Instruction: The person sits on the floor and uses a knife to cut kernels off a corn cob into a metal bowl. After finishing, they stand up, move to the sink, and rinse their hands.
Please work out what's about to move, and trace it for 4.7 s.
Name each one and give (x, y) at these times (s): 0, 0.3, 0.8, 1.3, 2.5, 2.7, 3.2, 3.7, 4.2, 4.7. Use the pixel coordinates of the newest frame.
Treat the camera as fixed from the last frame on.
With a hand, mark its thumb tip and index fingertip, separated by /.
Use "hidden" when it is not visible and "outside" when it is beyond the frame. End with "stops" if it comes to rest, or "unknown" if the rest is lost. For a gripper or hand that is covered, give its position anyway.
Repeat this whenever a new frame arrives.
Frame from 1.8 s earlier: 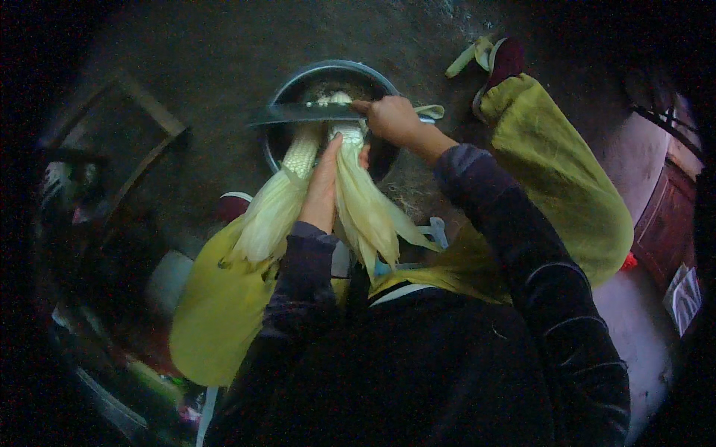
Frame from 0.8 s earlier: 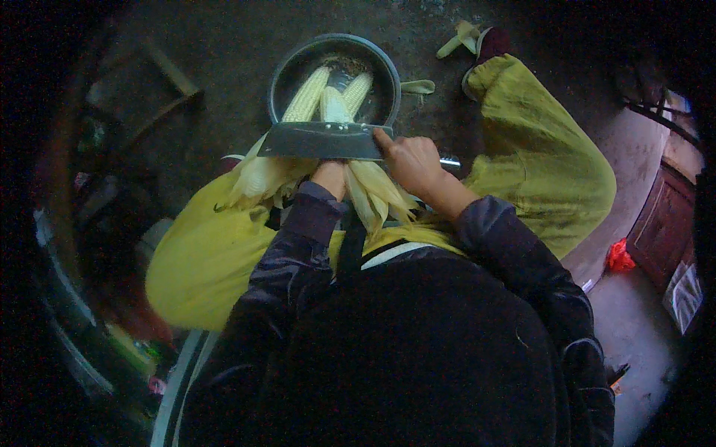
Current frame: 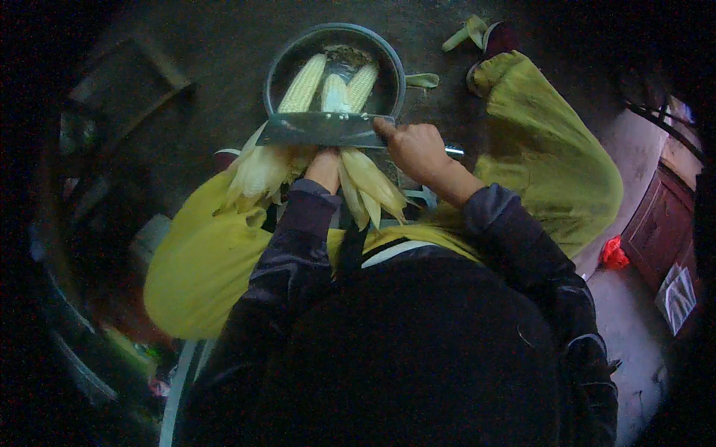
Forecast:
steel cleaver: (330, 130) (332, 125) (323, 113) (316, 102) (323, 113) (320, 111) (315, 109) (328, 92) (356, 143) (354, 149)
partly cut corn cob with peeled-back husk: (340, 130) (342, 127) (344, 125) (342, 122) (314, 135) (313, 138) (316, 134) (345, 136) (343, 140) (343, 144)
left hand: (329, 125)/(345, 126) (333, 122)/(349, 125) (337, 119)/(349, 133) (319, 121)/(343, 144) (291, 126)/(318, 130) (289, 127)/(321, 130) (288, 126)/(326, 122) (325, 123)/(354, 127) (317, 145)/(339, 141) (309, 123)/(329, 118)
right hand: (395, 139)/(383, 125) (390, 132)/(381, 118) (373, 125)/(361, 105) (363, 110)/(351, 91) (379, 130)/(371, 118) (377, 128)/(368, 114) (363, 117)/(362, 107) (375, 106)/(370, 100) (425, 162)/(410, 135) (423, 170)/(409, 143)

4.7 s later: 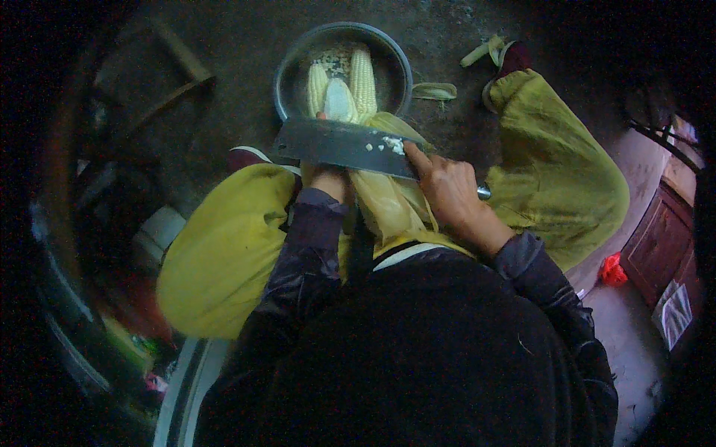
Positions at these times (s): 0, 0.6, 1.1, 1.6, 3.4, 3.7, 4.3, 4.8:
steel cleaver: (356, 148) (331, 126) (335, 107) (339, 133) (322, 105) (317, 109) (335, 109) (327, 112)
partly cut corn cob with peeled-back husk: (346, 143) (343, 136) (355, 146) (342, 143) (331, 137) (333, 138) (351, 139) (342, 143)
left hand: (314, 120)/(334, 116) (320, 130)/(339, 126) (333, 132)/(369, 145) (321, 135)/(352, 132) (310, 132)/(341, 140) (307, 134)/(338, 137) (328, 134)/(362, 142) (320, 135)/(350, 141)
right hand: (423, 174)/(411, 145) (386, 141)/(374, 121) (380, 119)/(371, 109) (395, 146)/(393, 132) (371, 117)/(366, 112) (362, 117)/(364, 116) (381, 119)/(378, 111) (374, 122)/(370, 115)

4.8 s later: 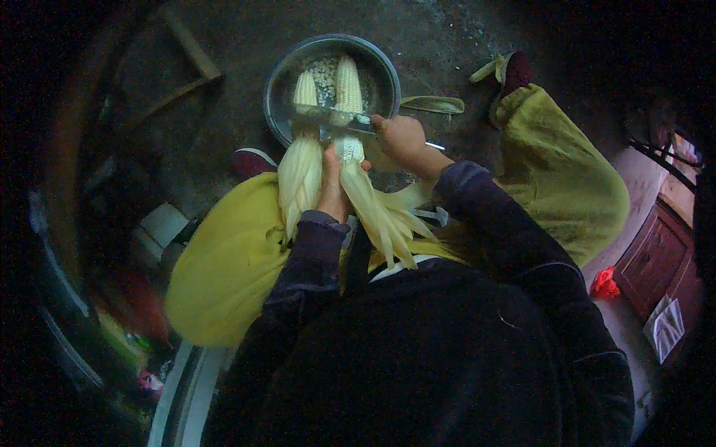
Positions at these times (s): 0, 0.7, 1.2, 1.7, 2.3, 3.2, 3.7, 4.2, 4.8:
steel cleaver: (336, 120) (345, 136) (351, 137) (337, 105) (362, 147) (340, 107) (355, 141) (370, 164) (353, 140)
partly cut corn cob with peeled-back husk: (349, 153) (348, 155) (356, 154) (359, 153) (359, 155) (368, 152) (362, 157) (366, 163) (371, 160)
left hand: (328, 145)/(357, 151) (326, 146)/(355, 144) (338, 140)/(360, 141) (344, 138)/(367, 145) (333, 145)/(358, 146) (347, 135)/(376, 141) (335, 145)/(368, 151) (323, 156)/(354, 161) (350, 141)/(380, 150)
right hand: (383, 132)/(379, 125) (401, 153)/(392, 139) (407, 156)/(401, 141) (378, 119)/(376, 112) (422, 167)/(411, 150) (382, 118)/(380, 111) (417, 161)/(408, 146) (433, 188)/(423, 160) (416, 164)/(407, 143)

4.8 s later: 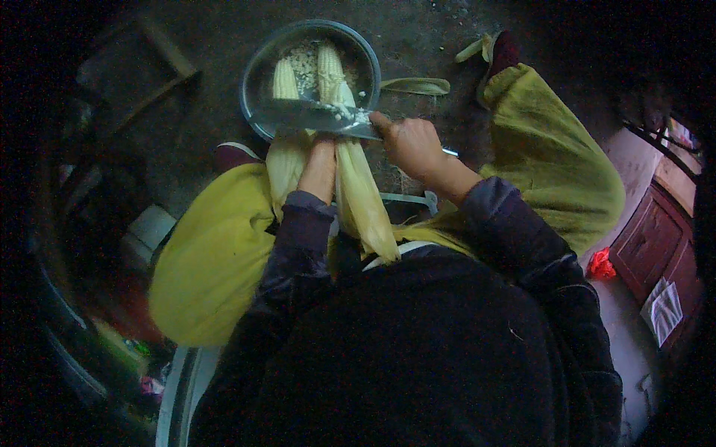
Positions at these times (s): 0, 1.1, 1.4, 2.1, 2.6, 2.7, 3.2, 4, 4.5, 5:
steel cleaver: (327, 118) (341, 129) (340, 123) (320, 90) (323, 89) (332, 92) (329, 89) (322, 123) (323, 122) (319, 112)
partly cut corn cob with peeled-back husk: (347, 139) (334, 138) (339, 135) (343, 128) (337, 124) (339, 125) (337, 124) (322, 138) (316, 136) (315, 135)
left hand: (326, 121)/(356, 128) (297, 137)/(319, 129) (310, 130)/(336, 128) (323, 112)/(355, 126) (323, 112)/(350, 122) (323, 112)/(351, 123) (322, 111)/(353, 122) (307, 136)/(325, 141) (313, 140)/(321, 140) (298, 136)/(317, 144)
right hand: (390, 137)/(380, 117) (408, 150)/(394, 127) (400, 142)/(389, 123) (365, 102)/(356, 91) (366, 111)/(370, 99) (373, 115)/(382, 103) (372, 105)/(376, 97) (376, 138)/(369, 123) (387, 147)/(380, 134) (367, 128)/(358, 114)

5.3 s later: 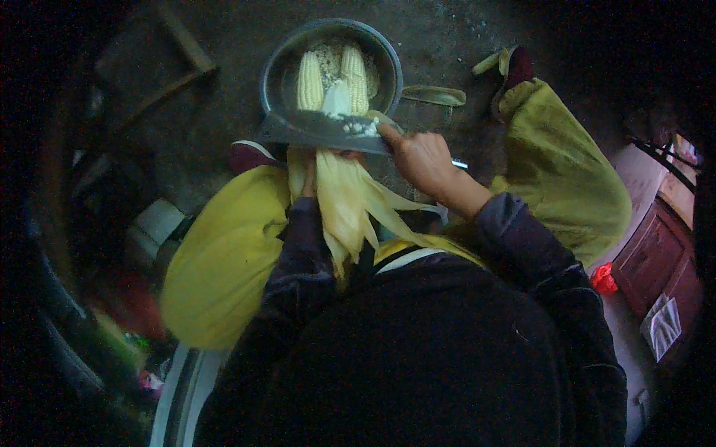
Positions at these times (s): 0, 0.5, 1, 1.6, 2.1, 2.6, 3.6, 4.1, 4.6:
steel cleaver: (333, 132) (337, 136) (364, 153) (334, 114) (339, 138) (361, 146) (368, 121) (328, 101) (321, 94)
partly cut corn cob with peeled-back husk: (335, 136) (336, 143) (356, 152) (368, 142) (344, 146) (344, 146) (356, 135) (357, 130) (354, 124)
left hand: (315, 138)/(335, 145) (310, 130)/(342, 145) (314, 133)/(342, 149) (347, 136)/(373, 151) (317, 137)/(351, 154) (314, 135)/(346, 151) (342, 127)/(366, 140) (334, 123)/(367, 139) (329, 124)/(361, 140)
right hand: (399, 147)/(387, 128) (410, 160)/(393, 135) (436, 166)/(420, 139) (389, 130)/(381, 114) (405, 156)/(391, 134) (430, 170)/(415, 145) (435, 149)/(420, 128) (384, 122)/(375, 100) (370, 105)/(361, 94)

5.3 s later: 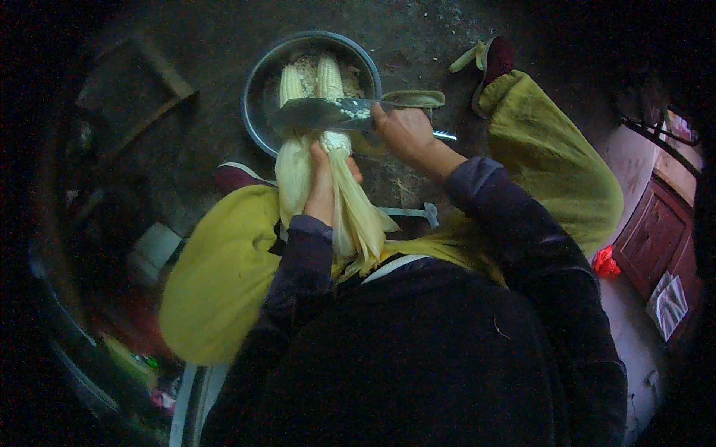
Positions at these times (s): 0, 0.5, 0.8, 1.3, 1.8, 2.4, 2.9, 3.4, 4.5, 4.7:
steel cleaver: (333, 114) (329, 114) (319, 114) (348, 117) (339, 113) (338, 101) (348, 165) (349, 167) (349, 205) (358, 168)
partly cut corn cob with peeled-back husk: (336, 145) (335, 146) (332, 144) (340, 148) (353, 151) (342, 149) (336, 156) (352, 153) (362, 189) (378, 198)
left hand: (312, 141)/(348, 154) (311, 143)/(347, 156) (310, 145)/(342, 159) (319, 144)/(356, 157) (329, 147)/(365, 159) (325, 148)/(357, 158) (303, 152)/(335, 157) (308, 158)/(345, 162) (341, 203)/(366, 206) (359, 203)/(392, 210)
right hand: (383, 123)/(381, 110) (379, 124)/(374, 111) (366, 133)/(368, 121) (402, 132)/(396, 115) (386, 131)/(382, 116) (383, 110)/(379, 104) (409, 182)/(396, 162) (408, 177)/(395, 156) (412, 204)/(398, 182) (419, 184)/(410, 164)

